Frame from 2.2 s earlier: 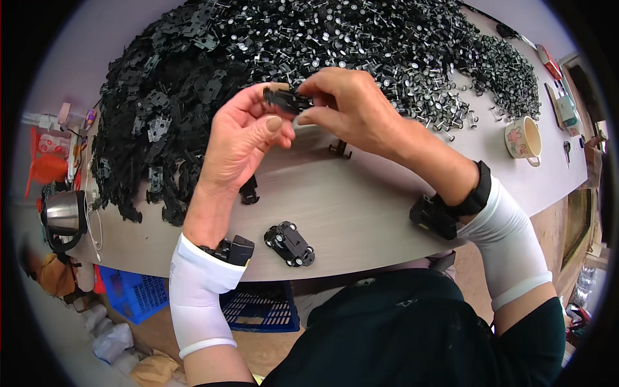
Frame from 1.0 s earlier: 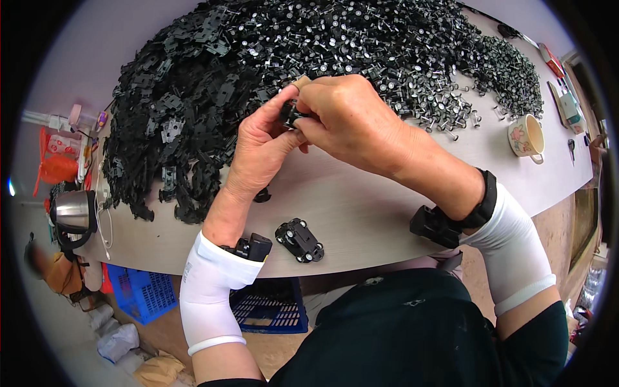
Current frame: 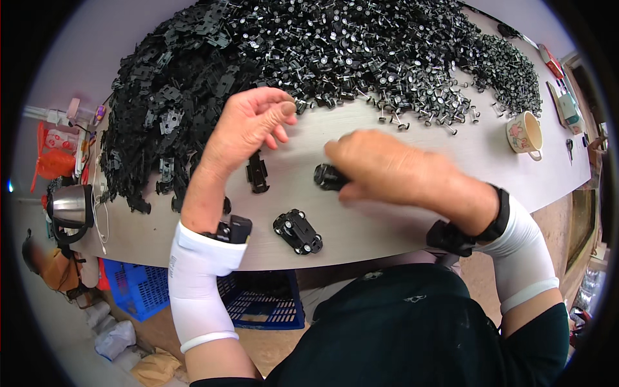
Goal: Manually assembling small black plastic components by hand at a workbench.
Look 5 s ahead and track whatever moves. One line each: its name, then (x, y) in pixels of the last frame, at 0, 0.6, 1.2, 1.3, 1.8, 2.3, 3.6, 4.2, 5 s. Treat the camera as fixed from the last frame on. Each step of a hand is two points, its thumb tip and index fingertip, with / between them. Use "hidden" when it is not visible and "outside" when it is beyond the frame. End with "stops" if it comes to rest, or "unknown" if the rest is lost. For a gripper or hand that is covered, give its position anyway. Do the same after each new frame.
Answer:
black toy car chassis: hidden (245, 131) (311, 101) (306, 108) (325, 135) (319, 114) (320, 113) (291, 86) (283, 94)
left hand: (295, 104)/(296, 103) (242, 104)/(247, 106) (309, 94)/(315, 94) (308, 100)/(317, 97) (331, 119)/(342, 103) (315, 114)/(324, 114) (313, 115)/(324, 110) (286, 84)/(295, 72) (290, 92)/(279, 66)
right hand: (347, 196)/(347, 172) (275, 160)/(259, 158) (346, 116)/(341, 114) (386, 109)/(370, 95) (349, 121)/(342, 111) (412, 125)/(406, 115) (340, 121)/(331, 97) (310, 93)/(308, 80) (350, 138)/(344, 127)

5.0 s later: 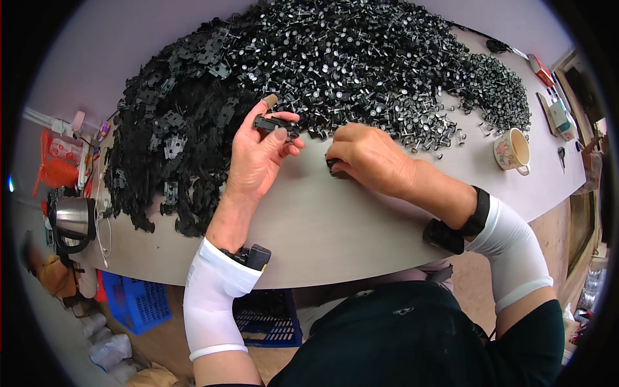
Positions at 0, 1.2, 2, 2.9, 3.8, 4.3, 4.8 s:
black toy car chassis: (277, 127) (294, 137) (274, 287) hidden hidden hidden hidden
black toy car chassis: hidden hidden (255, 143) (310, 146) stops
left hand: (283, 125)/(273, 98) (298, 132)/(300, 121) (250, 122)/(250, 123) (298, 147)/(304, 132) (308, 148)/(312, 144) (308, 150)/(313, 145) (304, 147)/(312, 142)
right hand: (339, 166)/(334, 156) (311, 156)/(300, 121) (293, 287)/(279, 276) (319, 144)/(308, 141) (364, 165)/(361, 161) (347, 168)/(342, 147) (329, 151)/(319, 131)

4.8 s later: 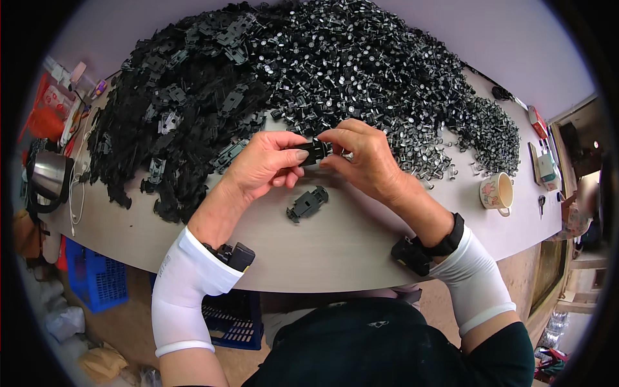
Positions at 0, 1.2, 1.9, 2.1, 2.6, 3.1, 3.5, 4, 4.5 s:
black toy car chassis: (311, 152) (289, 137) (295, 127) (291, 122) (296, 131) (302, 141) (314, 149) (316, 166) (232, 280)
left hand: (305, 152)/(312, 150) (291, 122)/(296, 121) (296, 135)/(301, 103) (293, 134)/(298, 106) (304, 146)/(304, 106) (298, 128)/(304, 126) (293, 114)/(311, 133) (313, 142)/(317, 148) (302, 188)/(296, 175)
right hand: (328, 161)/(323, 140) (355, 136)/(350, 129) (318, 139)/(314, 133) (315, 131)/(314, 125) (313, 140)/(315, 135) (305, 163)/(304, 114) (324, 166)/(317, 136) (321, 180)/(318, 154) (308, 255)/(296, 243)

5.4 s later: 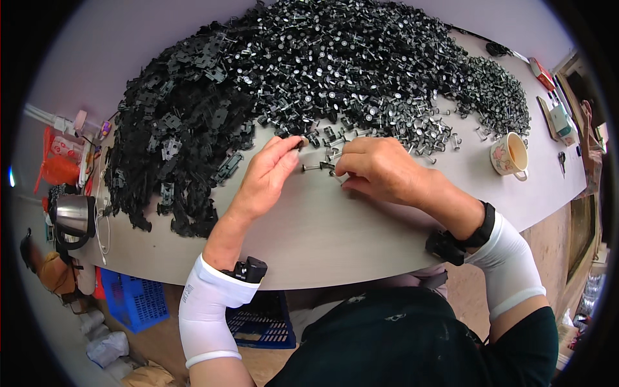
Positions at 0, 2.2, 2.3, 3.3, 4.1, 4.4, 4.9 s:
black toy car chassis: (298, 146) (284, 145) (283, 147) (274, 146) (279, 147) (283, 148) (272, 147)
left hand: (299, 159)/(303, 143) (291, 155)/(292, 129) (292, 156)/(293, 130) (277, 144)/(281, 128) (289, 155)/(285, 121) (298, 165)/(290, 120) (284, 147)/(297, 143)
right hand: (350, 184)/(349, 177) (306, 158)/(308, 140) (307, 159)/(307, 141) (331, 165)/(325, 158) (337, 187)/(345, 178) (306, 154)/(315, 146) (289, 168)/(296, 145)

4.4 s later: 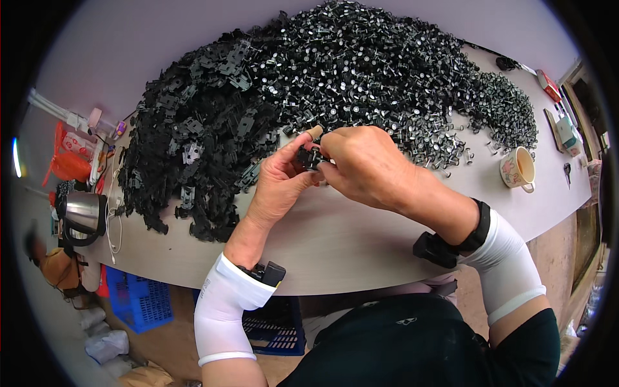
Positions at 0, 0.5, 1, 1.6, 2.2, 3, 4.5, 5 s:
black toy car chassis: (309, 157) (299, 155) (304, 160) (327, 198) (283, 255) stops
black toy car chassis: hidden hidden hidden hidden hidden (237, 196) (298, 174) (291, 166)
left hand: (320, 174)/(314, 130) (309, 156)/(321, 153) (311, 150)/(317, 149) (287, 141)/(306, 143) (322, 142)/(330, 133) (247, 210)/(225, 189) (296, 177)/(295, 169) (295, 161)/(301, 155)
right hand: (330, 164)/(339, 156) (313, 177)/(321, 155) (315, 173)/(317, 150) (335, 202)/(334, 188) (328, 250)/(306, 247) (313, 189)/(310, 182) (314, 184)/(303, 168) (329, 167)/(316, 137)

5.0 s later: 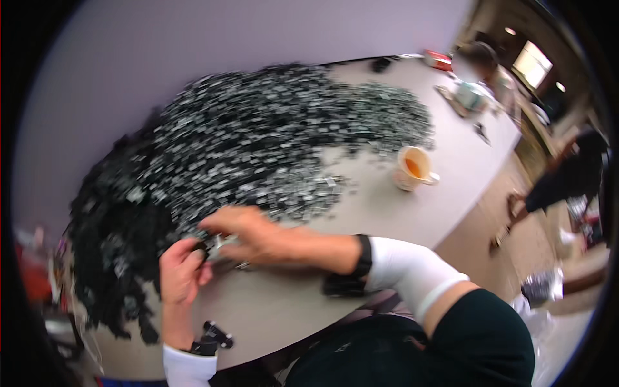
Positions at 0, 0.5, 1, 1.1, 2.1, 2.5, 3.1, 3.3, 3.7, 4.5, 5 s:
black toy car chassis: (219, 335) (219, 335) (219, 335) (219, 335) (219, 335) (219, 335) (219, 335) (219, 335) (201, 362) hidden hidden
black toy car chassis: (201, 252) (220, 243) (210, 237) (194, 229) (205, 235) (200, 236) (204, 240) (225, 260) (230, 369) hidden hidden
left hand: (203, 246)/(207, 240) (219, 242)/(223, 238) (201, 236)/(207, 226) (193, 232)/(196, 215) (215, 244)/(202, 213) (218, 245)/(199, 213) (198, 234)/(206, 224) (183, 235)/(199, 226) (196, 236)/(196, 227) (193, 238)/(188, 226) (192, 230)/(190, 220)
right hand: (229, 246)/(208, 225) (242, 245)/(208, 221) (225, 236)/(202, 210) (216, 228)/(199, 201) (224, 226)/(229, 221) (214, 237)/(218, 231) (216, 254)/(212, 231) (236, 267)/(238, 250) (243, 354)/(227, 351) (259, 223)/(263, 218) (256, 218)/(262, 212)

